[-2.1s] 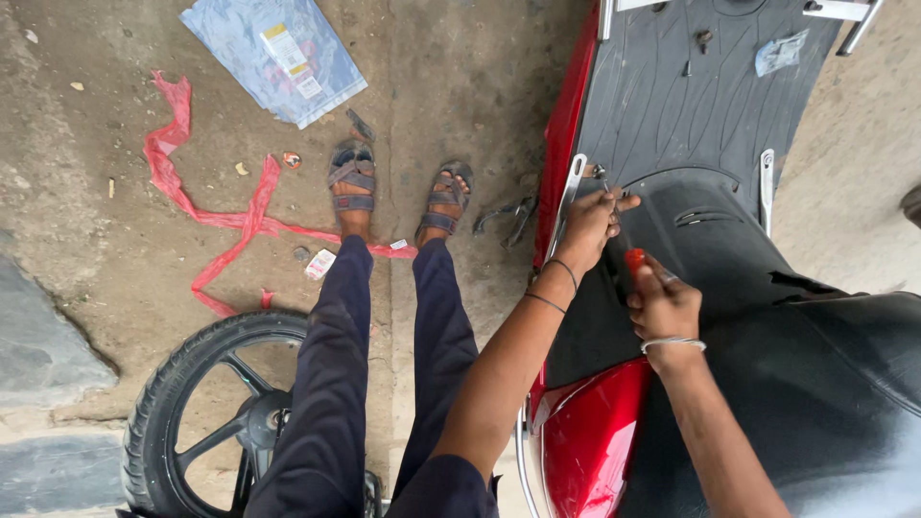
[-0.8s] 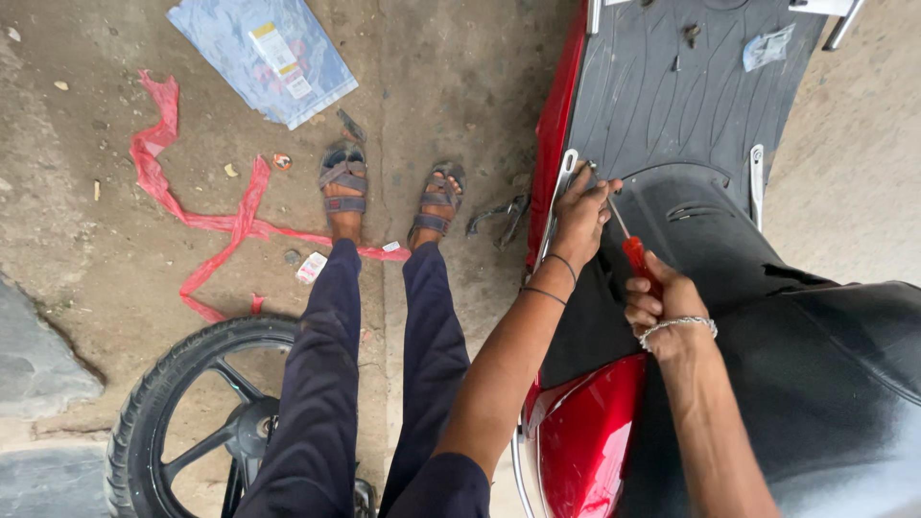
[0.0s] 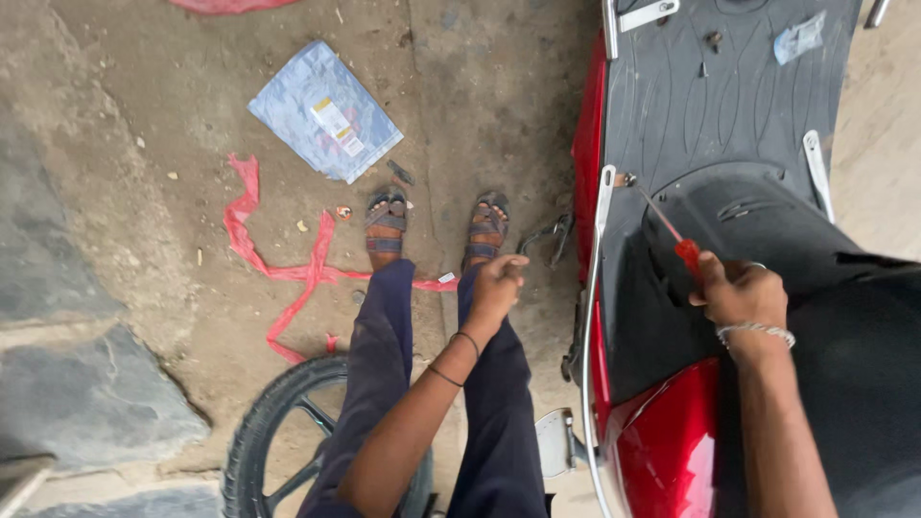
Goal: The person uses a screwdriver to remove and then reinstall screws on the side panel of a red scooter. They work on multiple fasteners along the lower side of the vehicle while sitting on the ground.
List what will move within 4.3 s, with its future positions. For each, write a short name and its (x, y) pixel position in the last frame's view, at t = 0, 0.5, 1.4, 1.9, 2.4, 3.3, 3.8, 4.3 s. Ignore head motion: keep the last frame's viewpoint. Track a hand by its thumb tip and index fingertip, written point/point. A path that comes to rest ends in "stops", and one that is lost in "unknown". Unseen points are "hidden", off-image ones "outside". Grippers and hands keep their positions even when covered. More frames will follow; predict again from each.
red-handled screwdriver: (682, 243) (696, 233) (689, 253) (690, 258) (736, 279) (573, 267) (572, 271) (562, 269)
silver screw: (629, 178) (629, 178) (629, 178) (635, 182) (654, 144) (625, 174) (608, 170) (611, 167)
small metal washer: hidden hidden hidden hidden hidden (622, 138) (636, 159) (653, 184)
left hand: (519, 266)/(531, 262) (513, 186)/(511, 194) (630, 175)/(652, 175) (626, 191)/(646, 189) (645, 162)/(656, 155) (610, 152)/(639, 135) (634, 158)/(647, 120) (641, 180)/(656, 154)
right hand: (700, 256)/(711, 270) (731, 274)/(745, 265) (743, 297)/(753, 284) (754, 301)/(782, 295) (744, 291)/(792, 291) (554, 289)/(569, 263) (555, 292)/(569, 269) (547, 289)/(566, 269)

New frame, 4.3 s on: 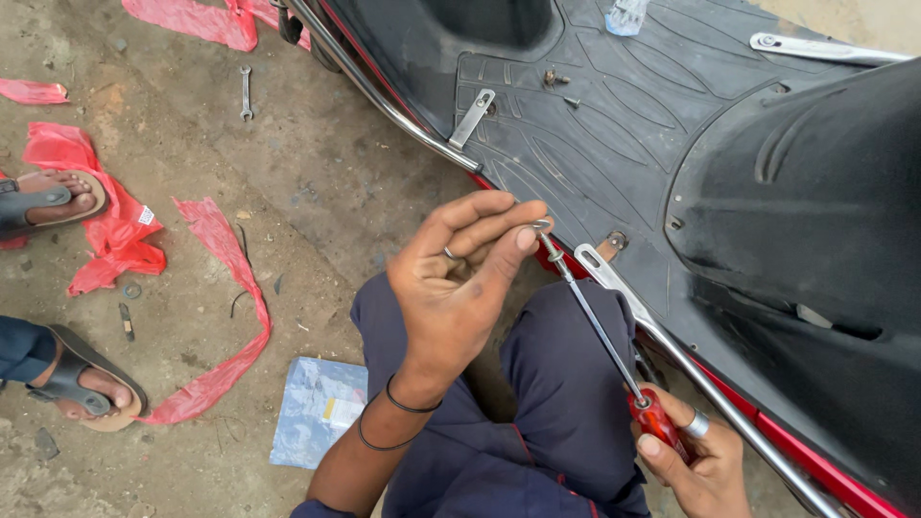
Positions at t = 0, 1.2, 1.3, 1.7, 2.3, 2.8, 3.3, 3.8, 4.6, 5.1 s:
red-handled screwdriver: (638, 396) (740, 498) (706, 480) (725, 446) (717, 417) (718, 408) (709, 411) (702, 411) stops
chrome guard rail with flat slotted end: (702, 381) (702, 381) (702, 381) (716, 392) (723, 369) stops
silver screw: (550, 248) (517, 221) (540, 227) (590, 239) (598, 237) hidden hidden hidden hidden hidden
left hand: (523, 234)/(506, 195) (513, 225)/(507, 199) (533, 232)/(533, 209) (589, 239)/(587, 230) (595, 239)/(592, 229) (607, 231)/(604, 224) (599, 230)/(608, 231) (601, 242)/(599, 236) (606, 243)/(604, 228) (604, 252)/(613, 236)
right hand: (643, 440)/(644, 390) (696, 453)/(707, 475) (681, 443)/(690, 442) (690, 397)/(721, 381) (701, 366)/(728, 362) (701, 364)/(731, 358) (695, 369)/(727, 359) (689, 369)/(721, 359) (683, 368)/(716, 364) (682, 367)/(713, 364)

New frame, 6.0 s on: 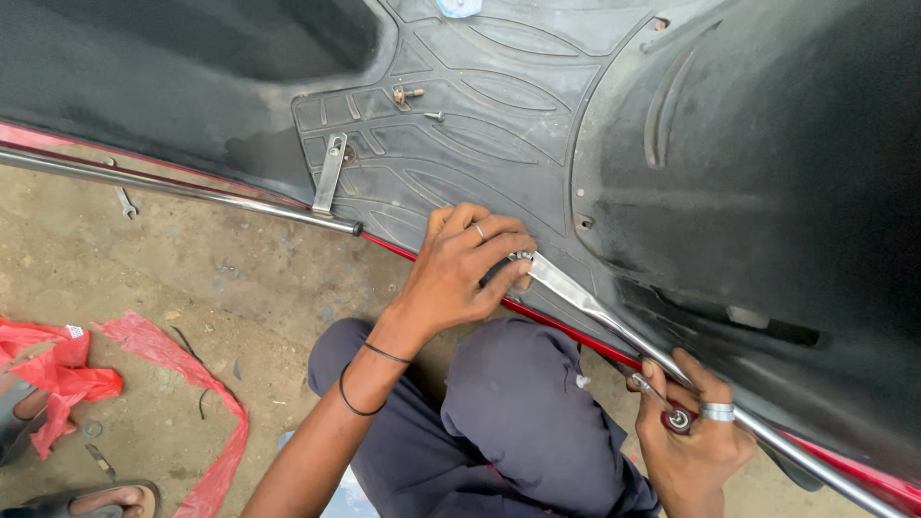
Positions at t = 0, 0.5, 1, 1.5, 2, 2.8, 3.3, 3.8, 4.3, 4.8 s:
red-handled screwdriver: (672, 414) (677, 413) (681, 410) (697, 407) (690, 412) (696, 409) (706, 404) (788, 373) outside (792, 255)
chrome guard rail with flat slotted end: (686, 378) (683, 373) (689, 373) (692, 365) (690, 372) (703, 373) (707, 366) (715, 373) (728, 375) (732, 378)
left hand: (522, 267)/(529, 248) (523, 262)/(529, 249) (528, 264)/(533, 243) (534, 257)/(537, 243) (541, 263)/(529, 245) (558, 287)/(548, 215) (562, 277)/(486, 149) (562, 266)/(473, 142) (560, 255)/(491, 153) (562, 253)/(512, 161)
right hand: (649, 364)/(679, 353) (655, 364)/(681, 353) (659, 365)/(687, 350) (667, 356)/(694, 346) (665, 362)/(696, 349) (668, 361)/(700, 346) (669, 374)/(715, 350) (810, 435)/(836, 395) (919, 390)/outside outside/(918, 299)

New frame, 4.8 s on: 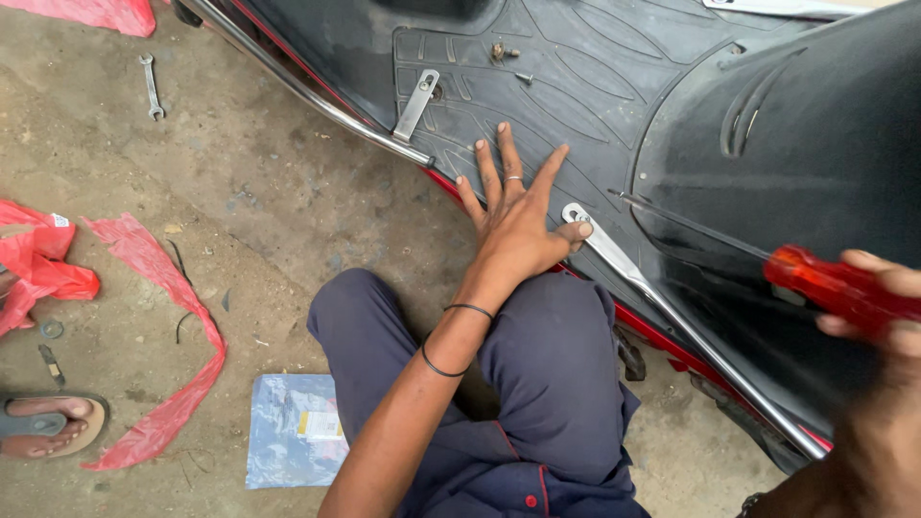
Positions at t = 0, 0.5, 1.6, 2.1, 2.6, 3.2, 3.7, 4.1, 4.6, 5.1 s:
red-handled screwdriver: (777, 263) (754, 261) (744, 197) (754, 220) (744, 240) (712, 206) (737, 189) (725, 196) (759, 192) (767, 192)
chrome guard rail with flat slotted end: (711, 357) (712, 353) (715, 360) (717, 356) (719, 357) (713, 364) (679, 312) (690, 319) (735, 373) (728, 382)
silver screw: (580, 217) (580, 217) (580, 217) (582, 217) (578, 223) (545, 255) (566, 216) (580, 218) (588, 223) (594, 220)
left hand: (588, 235)/(563, 148) (589, 235)/(565, 148) (590, 230)/(567, 144) (590, 226)/(567, 143) (583, 218)/(572, 142) (584, 218)/(565, 141) (586, 216)/(573, 144) (590, 223)/(602, 210) stops
right hand: (894, 323)/(862, 308) (894, 286)/(855, 278) (844, 197)/(857, 178) (863, 208)/(871, 196) (857, 236)/(860, 232) (899, 152)/(845, 166) outside/(864, 201) (909, 179)/(850, 211) (859, 208)/(892, 208) (811, 196)/(847, 166)

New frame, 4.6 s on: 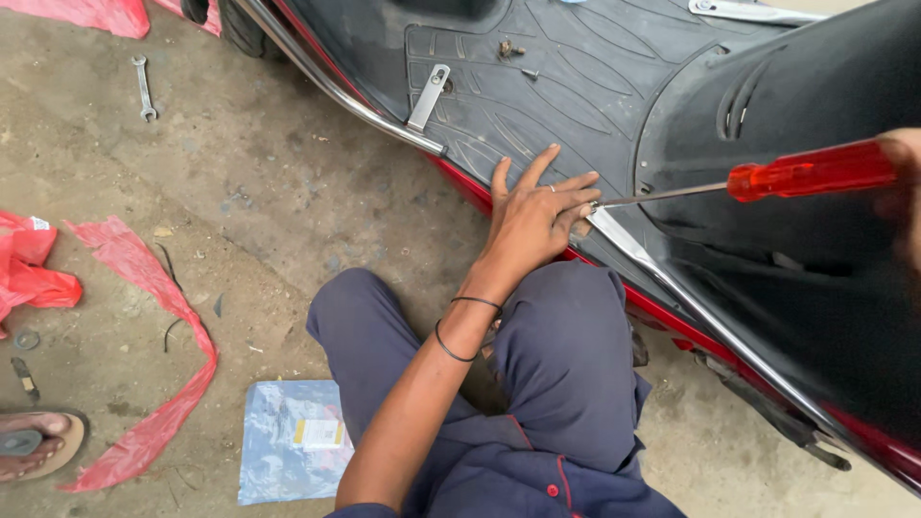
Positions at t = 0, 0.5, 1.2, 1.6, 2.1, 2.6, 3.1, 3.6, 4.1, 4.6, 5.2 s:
red-handled screwdriver: (737, 184) (742, 187) (739, 189) hidden hidden hidden (796, 129) hidden hidden hidden hidden
silver screw: (593, 206) (593, 208) (588, 205) hidden hidden hidden hidden hidden hidden (620, 210) (617, 204)
left hand: (586, 210)/(597, 199) (584, 212)/(597, 200) (581, 211)/(614, 166) (832, 155)/(833, 135) (855, 106)/(860, 67) (788, 90)/(775, 32) (766, 184)/(797, 108) (835, 216)/(834, 205) (842, 202)/(853, 168) (845, 190)/(845, 167) (823, 178)/(830, 114)
right hand: (825, 194)/(853, 193) (781, 189)/(810, 162) (763, 171)/(794, 165) (840, 47)/(838, 61) (795, 24)/(785, 46) outside/(742, 16) (840, 37)/(741, 39) (859, 154)/(767, 106) outside/(813, 66) outside/(793, 37) outside/(796, 20)

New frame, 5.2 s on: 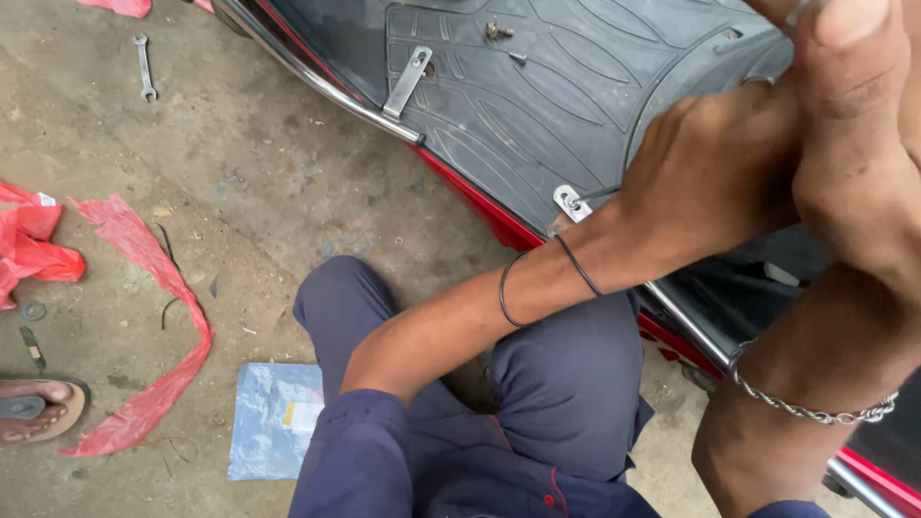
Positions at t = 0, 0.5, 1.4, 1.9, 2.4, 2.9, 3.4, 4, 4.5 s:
red-handled screwdriver: hidden hidden hidden (773, 80) (755, 83) (766, 93) (751, 86) (761, 82) (768, 78)
left hand: (808, 183)/(818, 112) (807, 175)/(834, 90) (785, 121)/(773, 72) (806, 124)/(833, 33) (792, 123)/(829, 52) (804, 109)/(796, 38) (809, 112)/(825, 41) (775, 112)/(773, 88) (802, 125)/(781, 85)
right hand: (879, 44)/(757, 6) (848, 50)/(740, 17) outside (849, 4)/outside unknown

